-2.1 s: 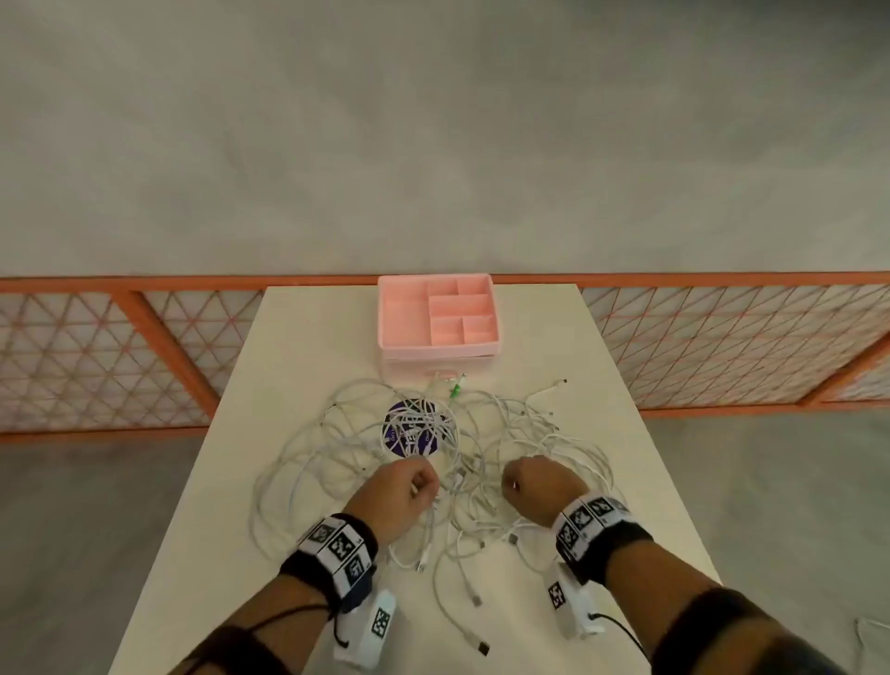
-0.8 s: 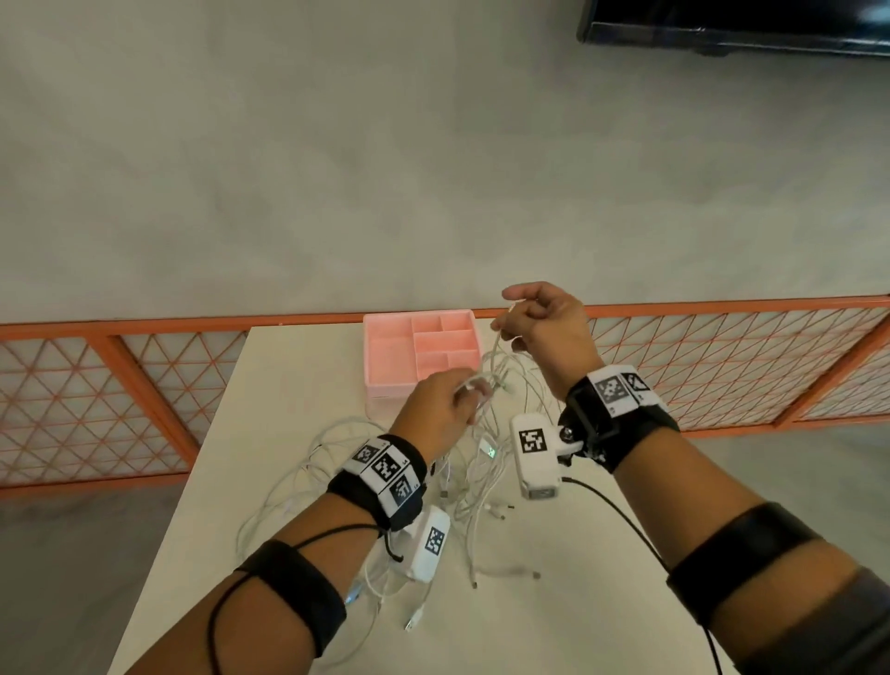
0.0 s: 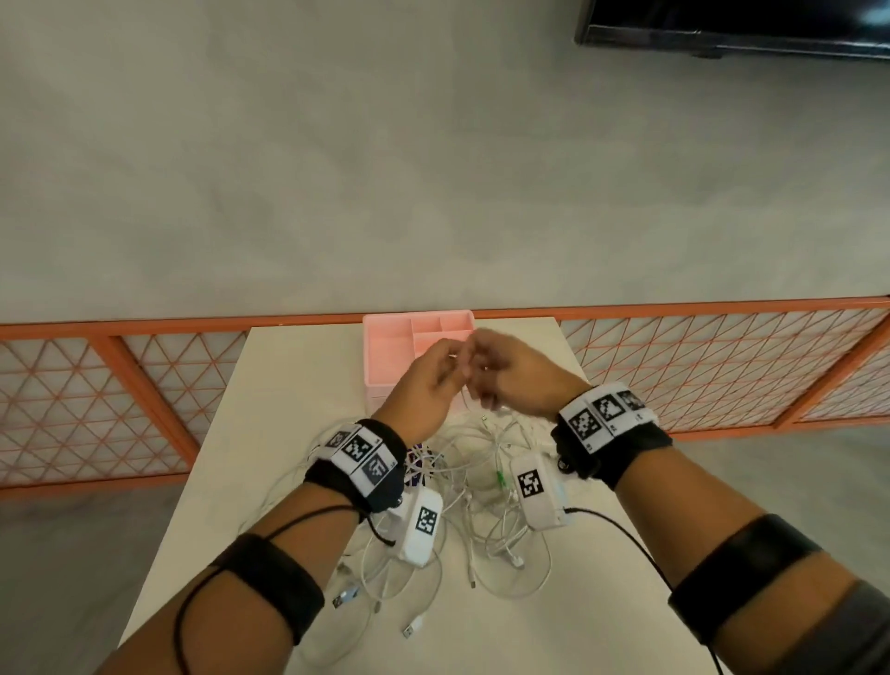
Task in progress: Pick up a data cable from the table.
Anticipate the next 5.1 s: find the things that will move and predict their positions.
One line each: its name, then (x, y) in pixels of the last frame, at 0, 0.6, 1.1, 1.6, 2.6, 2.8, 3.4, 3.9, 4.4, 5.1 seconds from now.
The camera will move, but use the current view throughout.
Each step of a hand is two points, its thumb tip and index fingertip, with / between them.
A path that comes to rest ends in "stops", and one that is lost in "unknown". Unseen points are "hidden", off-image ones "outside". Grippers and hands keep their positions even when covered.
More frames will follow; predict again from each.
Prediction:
white data cable: (467, 370) (438, 237) (510, 300) (478, 374) (485, 410) (453, 391) (451, 399) (508, 407) (488, 424) (390, 372)
tangled pile of white cables: (452, 508) (475, 482) stops
left hand: (469, 368)/(478, 364) (412, 315)/(430, 342) (437, 308)/(447, 313) (428, 383)/(445, 397) (460, 406)/(476, 410) (444, 378)/(447, 371) (385, 326)/(397, 352) (391, 350)/(392, 380) (360, 339)/(369, 370) (398, 371)/(410, 398)
right hand: (479, 379)/(464, 369) (561, 279)/(542, 259) (459, 327)/(442, 337) (496, 360)/(479, 372) (510, 406)/(505, 412) (461, 393)/(459, 421) (486, 407)/(494, 437) (633, 403)/(638, 423) (633, 446)/(645, 468) (687, 429)/(677, 425)

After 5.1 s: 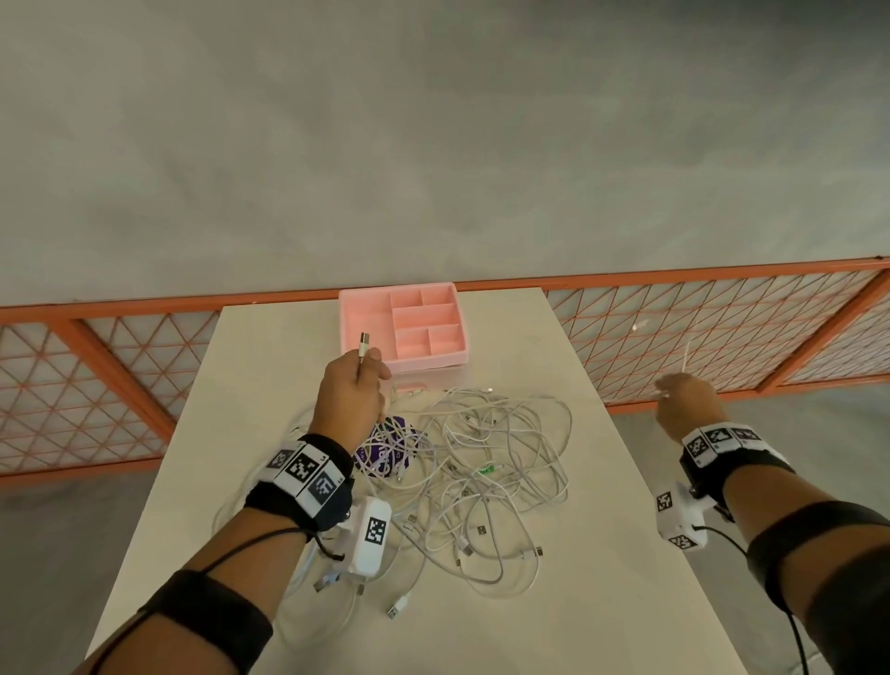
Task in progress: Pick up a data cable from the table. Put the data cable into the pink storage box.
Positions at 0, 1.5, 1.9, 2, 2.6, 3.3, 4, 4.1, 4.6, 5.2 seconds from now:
white data cable: (364, 351) (399, 451) (399, 450) (399, 453) (395, 462) (395, 450) (381, 361) (375, 376) (364, 342) (377, 341)
white data cable: hidden hidden hidden hidden hidden (467, 464) (424, 370) (399, 364) (419, 413) (483, 353)
tangled pile of white cables: (452, 480) (452, 480) (452, 480) (452, 480) (452, 480) (452, 480) (452, 480) (452, 480) (452, 480) (422, 452)
left hand: (370, 351)/(385, 378) (404, 420)/(404, 449) (403, 419)/(405, 448) (404, 421)/(406, 451) (401, 423)/(404, 451) (403, 414)/(406, 443) (383, 356)/(408, 371) (377, 354)/(404, 361) (370, 343)/(389, 357) (405, 342)/(397, 358)
right hand: (674, 400)/(664, 396) (485, 467)/(476, 466) (483, 490)/(465, 487) (486, 491)/(470, 485) (468, 480)/(471, 490) (471, 457)/(479, 464) (420, 348)/(421, 372) (404, 377)/(409, 397) (451, 422)/(458, 433) (449, 348)/(447, 354)

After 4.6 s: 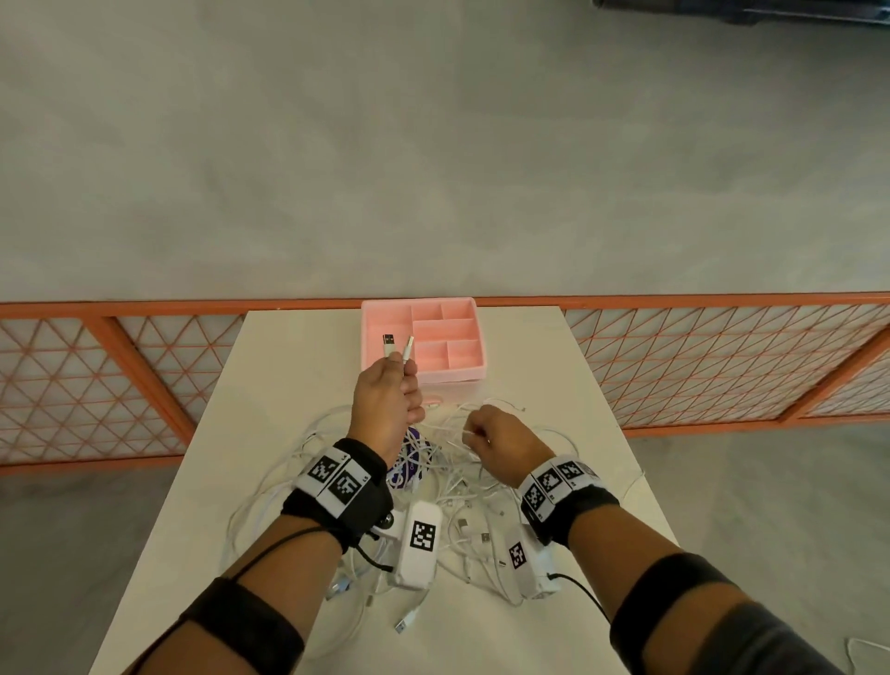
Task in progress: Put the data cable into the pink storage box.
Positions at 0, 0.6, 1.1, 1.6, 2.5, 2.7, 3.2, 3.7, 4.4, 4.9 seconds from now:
white data cable: (389, 353) (402, 353) (429, 365) (415, 395) (398, 411) (388, 373) (423, 423) (403, 369) (371, 392) (445, 361)
white data cable: (438, 426) (505, 370) (494, 347) (493, 405) (450, 311) (440, 358) (487, 260) (458, 348) (538, 369) (459, 437)
tangled pile of white cables: (445, 490) (452, 465) (449, 457) (448, 469) (448, 478) (446, 486) (458, 489) stops
left hand: (395, 355)/(413, 369) (429, 355)/(420, 371) (449, 371)/(456, 382) (438, 405)/(432, 410) (423, 407)/(419, 422) (411, 363)/(417, 375) (442, 417)/(454, 431) (420, 368)/(425, 378) (389, 387)/(394, 412) (449, 359)/(461, 385)
right hand: (468, 437)/(475, 448) (472, 363)/(470, 369) (459, 339)/(449, 339) (517, 397)/(484, 409) (489, 280)/(485, 295) (465, 332)/(471, 353) (527, 233)/(523, 245) (470, 363)/(474, 300) (668, 323)/(663, 326) (483, 396)/(485, 398)

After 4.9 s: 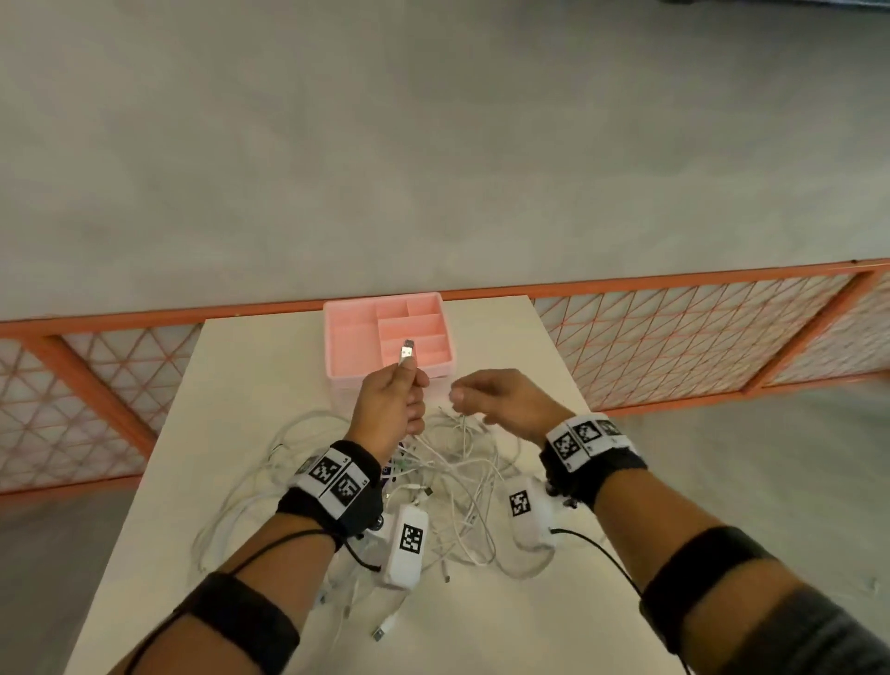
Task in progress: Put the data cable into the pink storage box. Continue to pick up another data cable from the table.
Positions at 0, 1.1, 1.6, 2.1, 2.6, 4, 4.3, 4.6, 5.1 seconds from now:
white data cable: (406, 362) (452, 412) (442, 452) (364, 477) (345, 485) (361, 499) (351, 404) (373, 378) (361, 369)
white data cable: (424, 438) (473, 410) (463, 453) (435, 523) (402, 530) (382, 541) (362, 391) (385, 371) (370, 365)
white data cable: hidden hidden hidden hidden hidden (425, 539) (401, 433) (448, 383) (420, 322)
left hand: (410, 359)/(424, 385) (327, 366)/(327, 372) (307, 384)/(308, 387) (355, 421)/(359, 427) (349, 428)/(363, 445) (371, 446)/(382, 470) (358, 402)/(374, 423) (380, 384)/(399, 392) (367, 376)/(387, 387)
right hand: (447, 395)/(450, 396) (600, 406)/(592, 404) (649, 479)/(648, 488) (522, 435)/(511, 434) (419, 516)/(413, 527) (431, 553)/(447, 561) (412, 442)/(411, 444) (420, 346)/(421, 350) (471, 335)/(459, 334)

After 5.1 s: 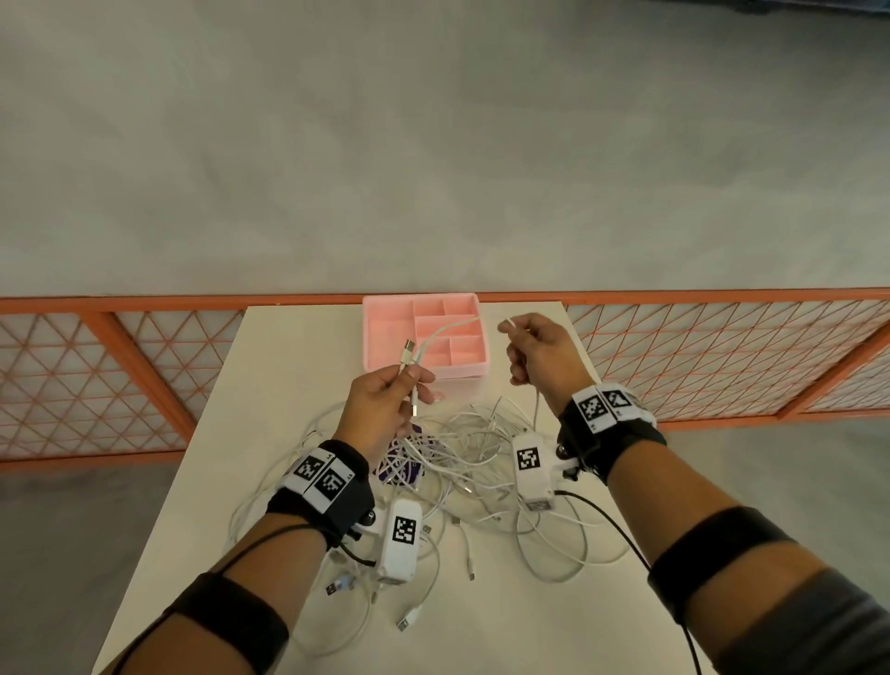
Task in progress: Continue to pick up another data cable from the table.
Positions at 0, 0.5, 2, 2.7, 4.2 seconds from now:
white data cable: (406, 362) (400, 379) (412, 426) (412, 447) (404, 394)
white data cable: (414, 359) (410, 373) (423, 441) (433, 458) (418, 387)
white data cable: (466, 320) (472, 357) (430, 424) (478, 428) (509, 302)
left hand: (412, 369)/(430, 382) (405, 389)/(425, 398) (399, 380)/(415, 392) (393, 361)/(404, 377) (422, 398)/(433, 398)
right hand: (514, 336)/(502, 334) (472, 351)/(467, 363) (434, 432)/(414, 415) (502, 428)/(513, 441) (565, 268)/(546, 274)

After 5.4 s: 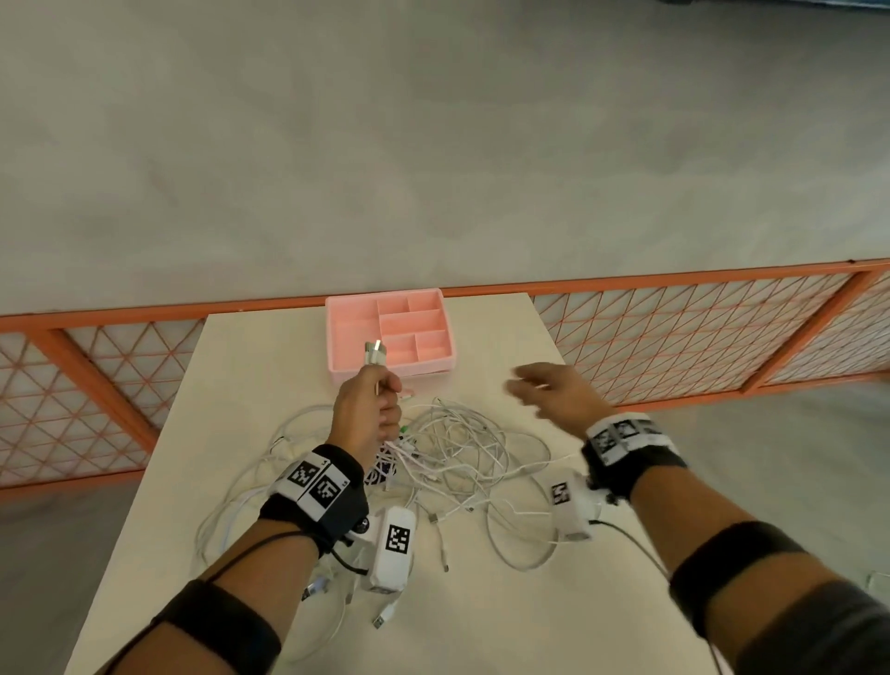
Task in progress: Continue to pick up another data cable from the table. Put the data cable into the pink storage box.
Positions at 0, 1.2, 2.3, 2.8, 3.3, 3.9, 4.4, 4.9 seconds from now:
white data cable: (410, 466) (451, 475) (372, 513) (333, 507) (323, 500) (328, 495) (362, 440) (374, 455)
white data cable: (452, 490) (478, 480) (380, 524) (350, 517) (340, 513) (346, 509) (374, 457) (387, 472)
white data cable: (459, 480) (485, 480) (387, 526) (360, 517) (351, 511) (356, 506) (381, 457) (396, 475)
white data cable: hidden hidden hidden hidden (370, 406) (374, 421) (372, 363) (368, 404)
left hand: (385, 375)/(392, 388) (396, 409)/(410, 433) (379, 452)/(377, 461) (318, 445)/(325, 454) (312, 448)/(321, 456) (315, 432)/(325, 444) (342, 382)/(357, 385) (359, 380)/(370, 393)
right hand: (505, 385)/(516, 373) (646, 460)/(659, 464) (367, 424)/(350, 433) (393, 358)/(389, 356) (367, 416)/(383, 419) (385, 422)/(385, 433) (376, 371)/(374, 353) (378, 422)/(377, 416)

